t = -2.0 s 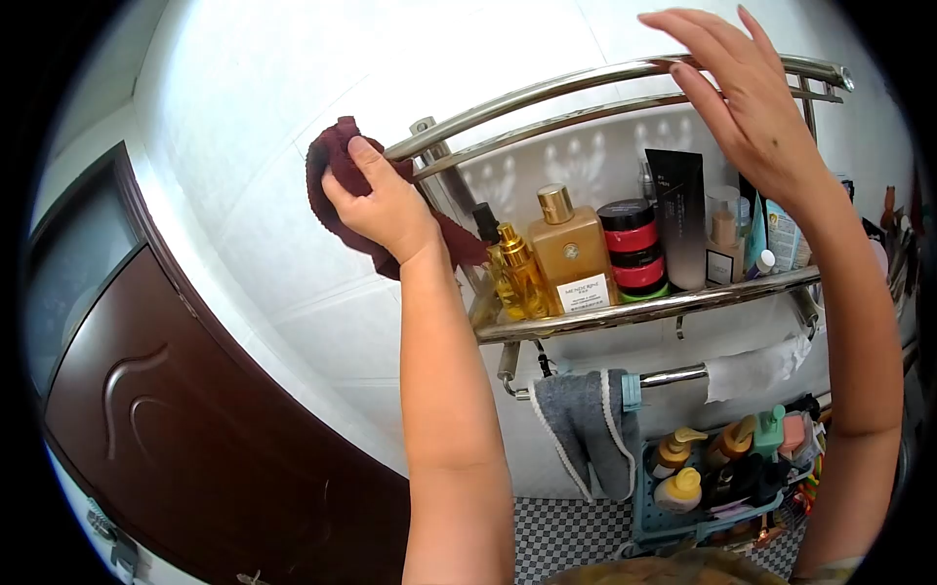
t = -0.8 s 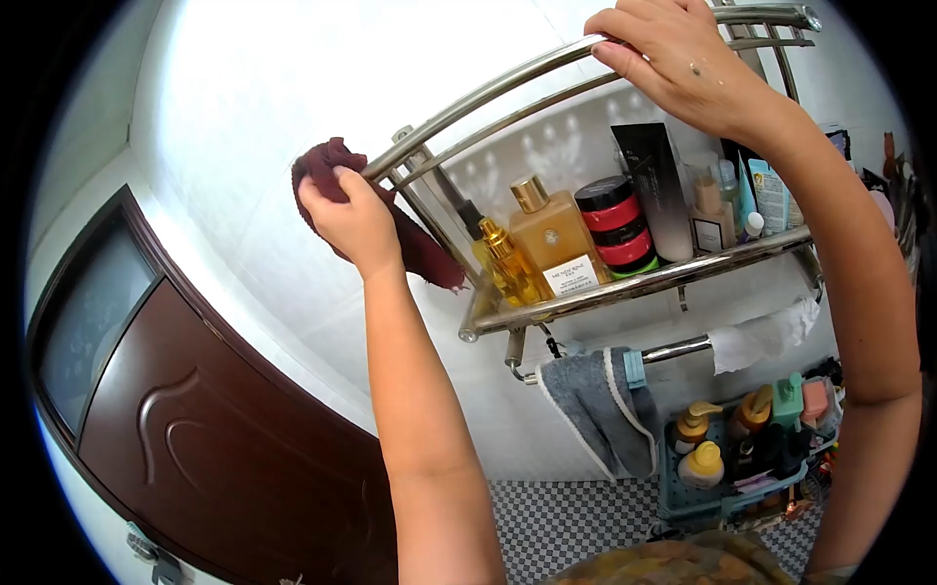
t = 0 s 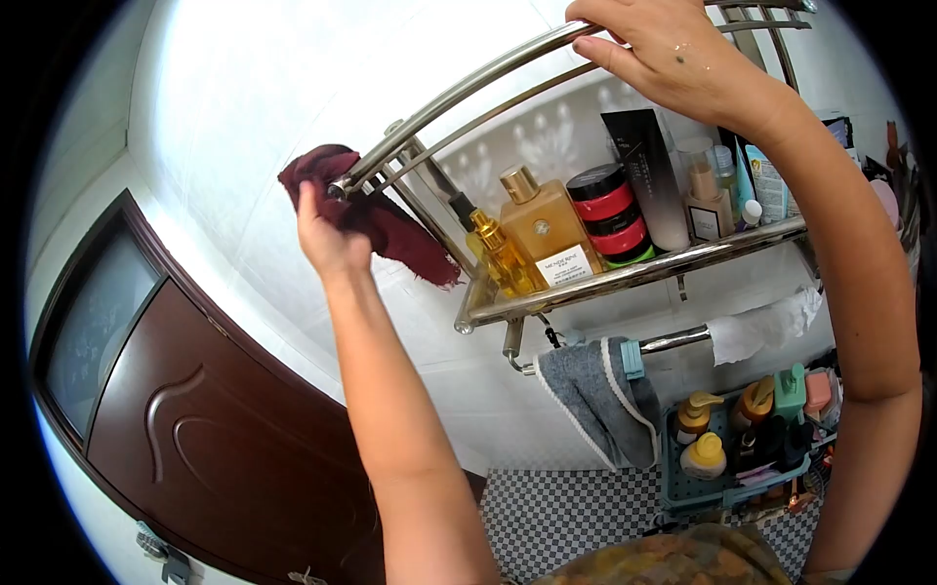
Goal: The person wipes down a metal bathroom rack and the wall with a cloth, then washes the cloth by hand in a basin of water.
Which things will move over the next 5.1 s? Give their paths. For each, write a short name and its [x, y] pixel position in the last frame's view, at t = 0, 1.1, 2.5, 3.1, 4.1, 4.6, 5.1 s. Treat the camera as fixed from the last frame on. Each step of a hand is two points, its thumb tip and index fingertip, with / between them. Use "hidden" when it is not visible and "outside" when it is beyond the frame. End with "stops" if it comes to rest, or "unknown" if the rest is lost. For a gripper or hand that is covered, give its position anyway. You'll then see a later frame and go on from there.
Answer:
dark red cloth: [359, 209] [377, 161] [373, 166] [390, 160] [309, 262] [335, 282] [348, 330]
left hand: [304, 183]/[316, 163] [332, 153]/[361, 136] [321, 164]/[340, 149] [343, 145]/[361, 136] [262, 278]/[266, 243] [317, 262]/[314, 245] [302, 285]/[310, 272]

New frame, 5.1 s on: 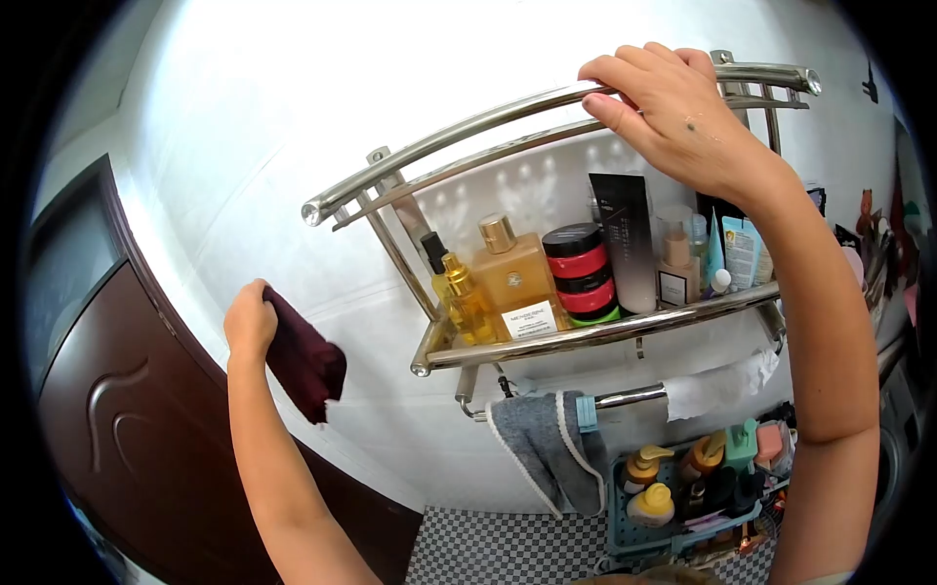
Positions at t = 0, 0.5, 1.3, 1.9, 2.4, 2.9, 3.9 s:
dark red cloth: [302, 355] [339, 195] [357, 233] [348, 235] [350, 229] [353, 232] [353, 223]
left hand: [261, 301]/[270, 289] [293, 142]/[319, 134] [392, 172]/[387, 170] [385, 159]/[366, 152] [376, 159]/[346, 178] [406, 180]/[381, 187] [386, 152]/[374, 173]
right hand: [599, 101]/[599, 88] [600, 103]/[597, 82] [602, 110]/[608, 92] [603, 112]/[611, 103] [614, 121]/[607, 104] [616, 130]/[599, 103] [612, 125]/[625, 106]

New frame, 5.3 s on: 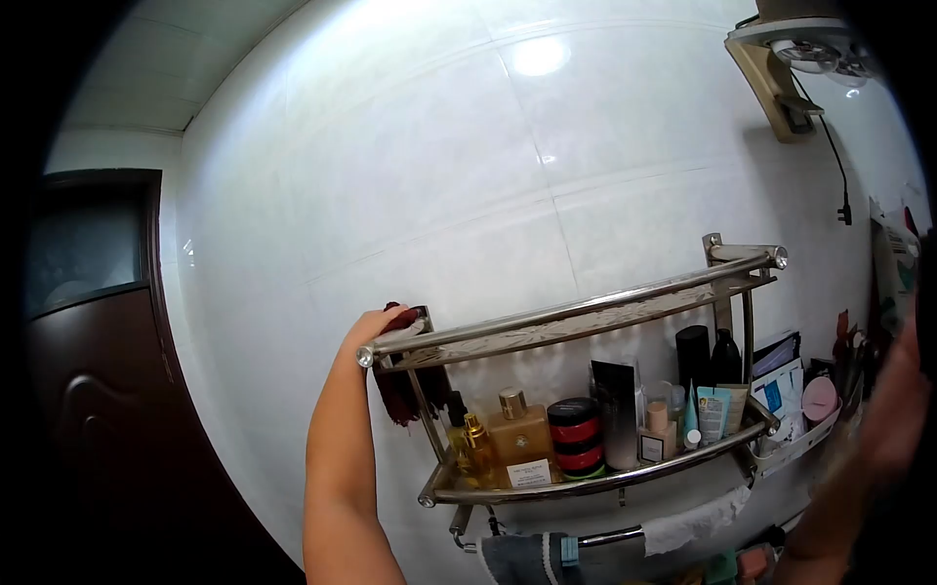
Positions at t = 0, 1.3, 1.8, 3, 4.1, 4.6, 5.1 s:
dark red cloth: [400, 377] [405, 382] [406, 405] [341, 347] [400, 409] [386, 372] [388, 371]
left hand: [405, 305]/[412, 317] [398, 305]/[408, 321] [398, 341]/[405, 345] [337, 303]/[337, 294] [401, 352]/[397, 338] [379, 311]/[367, 299] [422, 317]/[427, 315]

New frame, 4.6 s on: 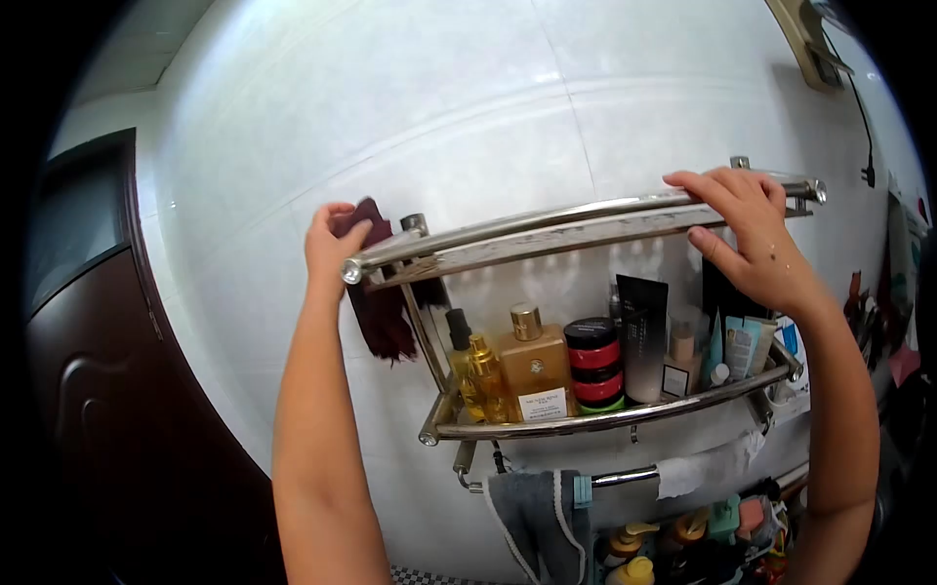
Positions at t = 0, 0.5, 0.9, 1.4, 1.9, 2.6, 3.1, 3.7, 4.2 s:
dark red cloth: [378, 292] [379, 290] [380, 300] [369, 288] [396, 331] [396, 344] [394, 339] [396, 340] [380, 327]
left hand: [367, 223]/[354, 211] [418, 225]/[424, 223] [389, 232]/[393, 226] [400, 219]/[411, 219] [389, 259]/[393, 246] [383, 278]/[390, 274] [382, 270]/[389, 265] [390, 276]/[390, 265] [385, 264]/[386, 257]
right hand: [706, 237]/[683, 185] [709, 231]/[682, 185] [704, 228]/[679, 184] [712, 225]/[683, 186] [698, 218]/[675, 186] [691, 213]/[670, 184] stops

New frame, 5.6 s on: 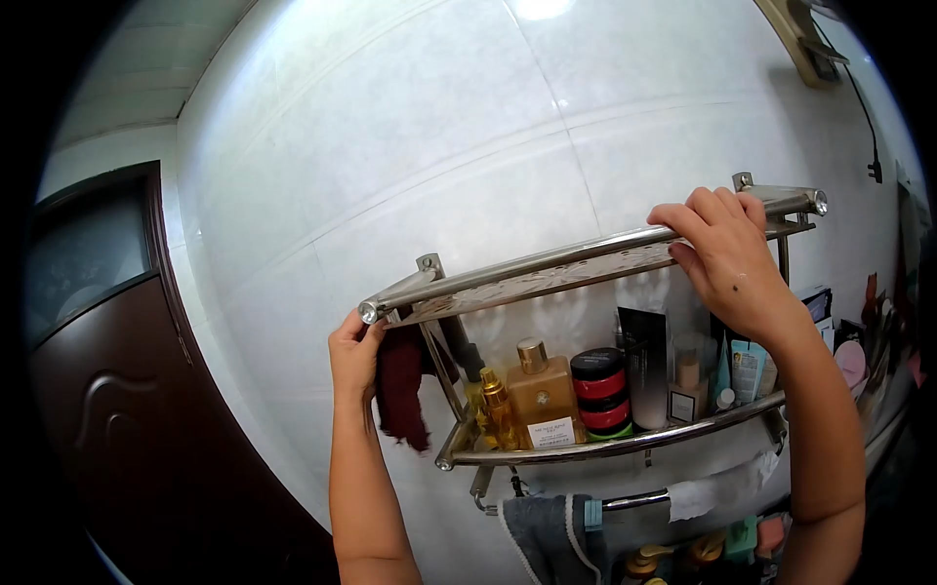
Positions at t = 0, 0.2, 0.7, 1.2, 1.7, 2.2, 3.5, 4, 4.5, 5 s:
dark red cloth: [401, 377] [402, 378] [395, 372] [389, 379] [372, 381] [371, 361] [490, 460] [460, 225] [452, 286] [453, 285]
left hand: [383, 321]/[385, 305] [374, 325]/[374, 310] [378, 319]/[379, 309] [361, 324]/[364, 313] [330, 314]/[333, 302] [373, 299]/[377, 294] [445, 426]/[446, 385] [388, 347]/[356, 316] [375, 318]/[375, 293] [373, 315]/[374, 294]
right hand: [683, 245]/[667, 225] [683, 245]/[667, 225] [681, 246]/[668, 223] [684, 244]/[670, 227] [682, 244]/[670, 227] [684, 244]/[672, 227] [484, 515]/[493, 401] [485, 215]/[430, 214] [452, 268]/[440, 276] [435, 286]/[409, 299]

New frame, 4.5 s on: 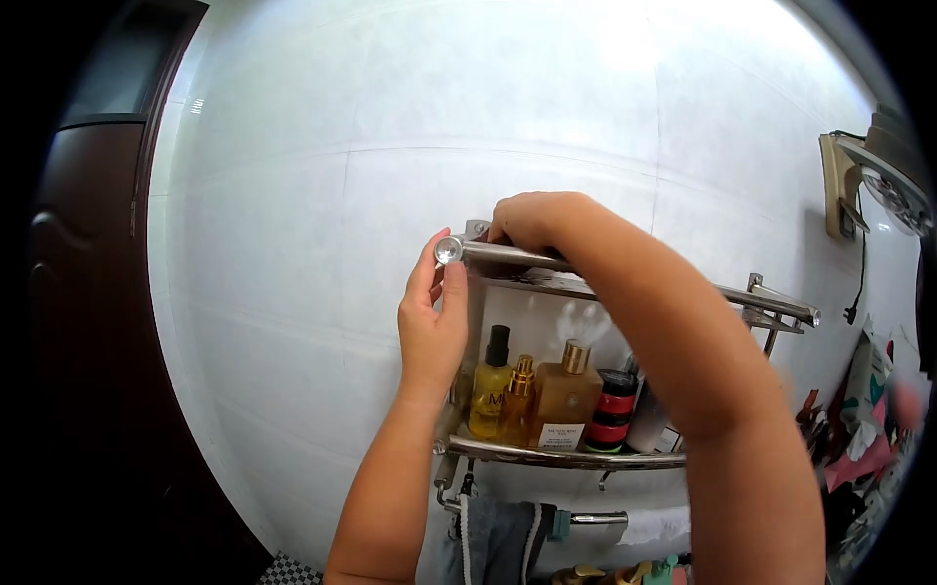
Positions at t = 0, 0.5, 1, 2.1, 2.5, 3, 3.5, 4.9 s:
dark red cloth: [512, 263] [540, 263] [543, 263] [545, 260] [541, 264] [545, 266] [551, 269] [591, 265]
right hand: [527, 247]/[500, 249] [522, 256]/[481, 257] [539, 253]/[510, 254] [529, 252]/[493, 245] [543, 258]/[499, 257] [533, 250]/[487, 250] [539, 260]/[506, 266] [594, 260]/[558, 256]

